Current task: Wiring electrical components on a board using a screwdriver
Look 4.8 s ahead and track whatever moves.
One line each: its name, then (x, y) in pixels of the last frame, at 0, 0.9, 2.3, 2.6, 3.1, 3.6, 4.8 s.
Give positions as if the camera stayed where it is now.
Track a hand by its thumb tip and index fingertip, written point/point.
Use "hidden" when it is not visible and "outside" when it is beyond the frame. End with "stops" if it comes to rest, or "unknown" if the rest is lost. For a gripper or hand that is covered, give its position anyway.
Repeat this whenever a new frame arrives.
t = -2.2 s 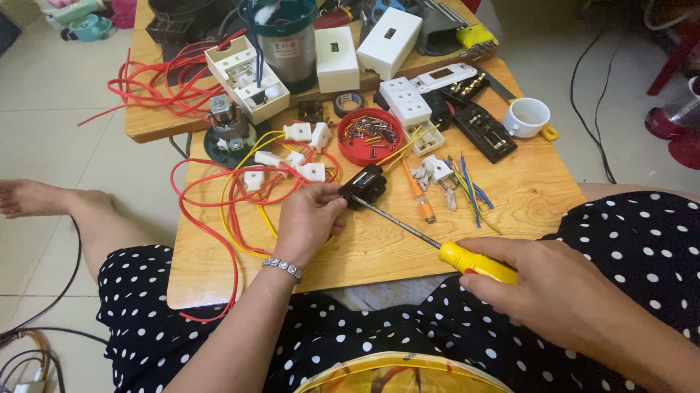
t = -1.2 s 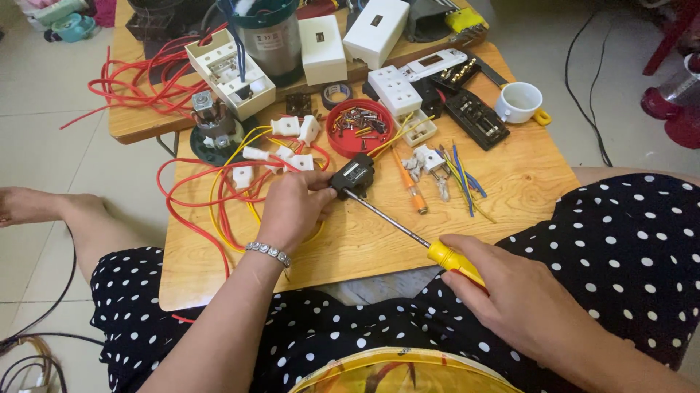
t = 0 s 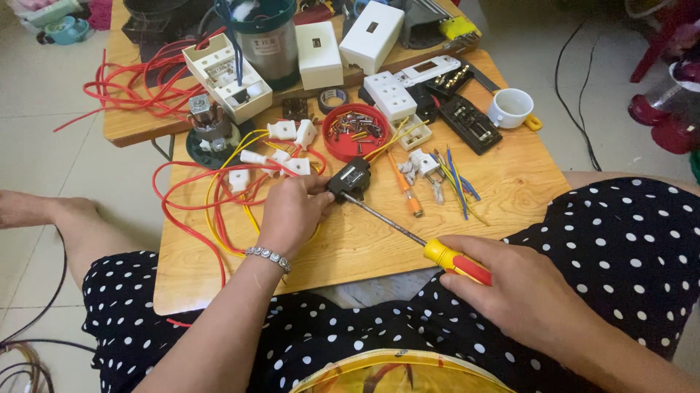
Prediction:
right hand: (450, 284)/(447, 245) (451, 288)/(448, 258) (460, 254)/(438, 261) (461, 287)/(447, 243) (454, 263)/(434, 256) (466, 286)/(460, 250) (458, 261)/(444, 253)

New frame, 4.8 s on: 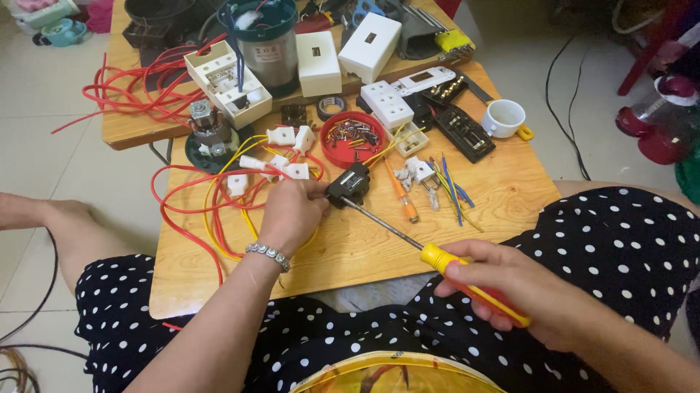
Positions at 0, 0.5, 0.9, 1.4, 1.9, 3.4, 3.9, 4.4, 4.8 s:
yellow and red screwdriver: (429, 253) (432, 247) (429, 250) (425, 255) (426, 256) (484, 184) (466, 177) (445, 191) (451, 187)
black circuit breaker with attached wires: (348, 186) (346, 185) (347, 184) (348, 184) (349, 183) (353, 187) (346, 172) (326, 165) (333, 168)
left hand: (320, 205)/(327, 194) (319, 206)/(326, 193) (321, 205)/(324, 191) (323, 202)/(326, 189) (324, 202)/(324, 187) (354, 205)/(341, 189) (332, 183)/(346, 186) (318, 163)/(330, 179) (328, 173)/(329, 185)
right hand: (454, 265)/(440, 257) (458, 281)/(455, 247) (461, 260)/(448, 263) (444, 288)/(428, 250) (442, 282)/(429, 249) (497, 202)/(490, 178) (480, 203)/(469, 179) (453, 214)/(455, 191) (456, 208)/(462, 189)

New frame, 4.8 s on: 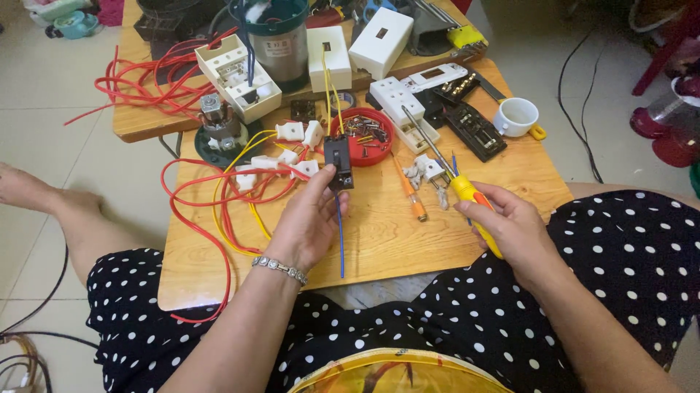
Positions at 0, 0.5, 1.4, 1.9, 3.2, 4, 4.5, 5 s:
yellow and red screwdriver: (458, 183) (473, 172) (460, 197) (465, 139) (461, 146) stops
black circuit breaker with attached wires: (338, 163) (341, 166) (341, 164) (358, 172) stops
short bent blue wire: (470, 190) (470, 190) (470, 190) (470, 190) (452, 177) (403, 234) stops
left hand: (333, 168)/(334, 180) (338, 166)/(337, 182) (329, 163)/(348, 177) (364, 179)/(358, 173) (359, 177)/(360, 169) (355, 177)/(343, 163) stops
right hand: (462, 205)/(469, 186) (474, 193)/(487, 174) (471, 227)/(470, 208) (463, 162)/(479, 144) (469, 192)/(471, 193) (409, 244)/(415, 243) stops

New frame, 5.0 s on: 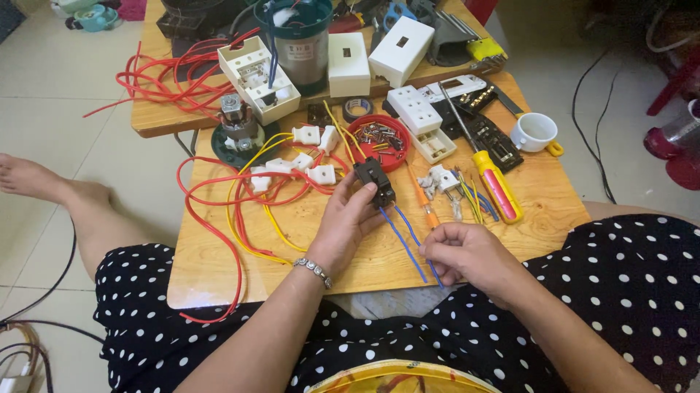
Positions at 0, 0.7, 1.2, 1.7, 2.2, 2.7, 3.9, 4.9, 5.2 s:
small orange tester screwdriver: (423, 201) (423, 201) (423, 201) (423, 201) (423, 201) (422, 187) (440, 195) (437, 218) (438, 217)
short bent blue wire: (418, 242) (417, 244) (415, 242) (414, 243) (409, 235) stops
left hand: (373, 185)/(357, 170) (377, 187)/(359, 173) (373, 186)/(358, 173) (374, 189)/(356, 171) (373, 191)/(348, 162) (375, 186)/(355, 168) (378, 189)/(358, 165) (402, 204)/(371, 163) (402, 206)/(373, 166)
right hand: (424, 253)/(426, 254) (422, 251)/(425, 254) (422, 252)/(424, 253) (422, 258)/(421, 256) (410, 235)/(412, 233) (429, 207)/(440, 209) (450, 185)/(454, 183) (452, 213)/(443, 216) (446, 224)/(440, 214)

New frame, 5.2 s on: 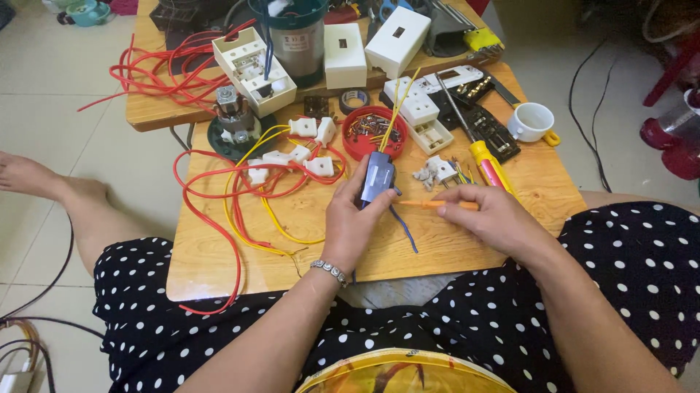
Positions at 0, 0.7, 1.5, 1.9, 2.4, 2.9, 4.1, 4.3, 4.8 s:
black circuit breaker with attached wires: (378, 179) (376, 177) (378, 177) (377, 177) (378, 177) (377, 177) (377, 178) (375, 175) (365, 169)
small orange tester screwdriver: (435, 204) (430, 204) (425, 207) (424, 207) (424, 204) (428, 205) (423, 209) (425, 205) (436, 182)
left hand: (399, 195)/(370, 155) (396, 191)/(367, 154) (397, 191)/(367, 153) (398, 192)/(368, 153) (397, 192)/(368, 153) (398, 193)/(368, 154) (397, 193)/(367, 155) (388, 186)/(363, 157) (353, 166)/(355, 160)
right hand: (443, 213)/(437, 203) (433, 221)/(431, 198) (429, 220)/(425, 209) (428, 213)/(422, 208) (429, 215)/(424, 205) (426, 219)/(424, 202) (423, 221)/(417, 209) (422, 221)/(416, 206) (441, 198)/(434, 175)

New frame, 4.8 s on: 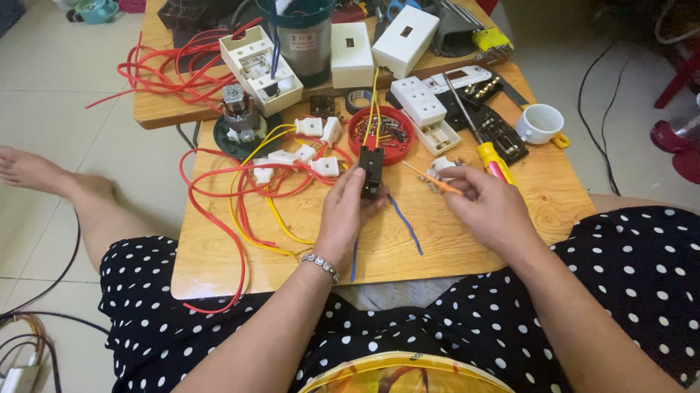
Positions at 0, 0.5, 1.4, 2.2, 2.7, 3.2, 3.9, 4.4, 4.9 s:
black circuit breaker with attached wires: (371, 171) (369, 168) (367, 172) (370, 172) (371, 173) (375, 173) (392, 166) (399, 168) (395, 171)
short bent blue wire: (409, 226) (402, 215) (406, 237) (414, 235) (413, 234) (403, 238) (375, 233) (373, 219) (371, 205)
left hand: (359, 169)/(361, 162) (363, 168)/(365, 163) (360, 169)/(347, 154) (367, 174)/(349, 155) (369, 174)/(351, 153) (372, 176)/(352, 155) (399, 178)/(390, 152) (398, 184)/(399, 158) (389, 197)/(382, 159)
right hand: (447, 201)/(441, 178) (393, 216)/(404, 209) (401, 228)/(397, 229) (407, 225)/(402, 225) (406, 220)/(400, 220) (398, 225)/(397, 224) (381, 219)/(381, 218) (372, 204)/(374, 207) (382, 209)/(383, 211)

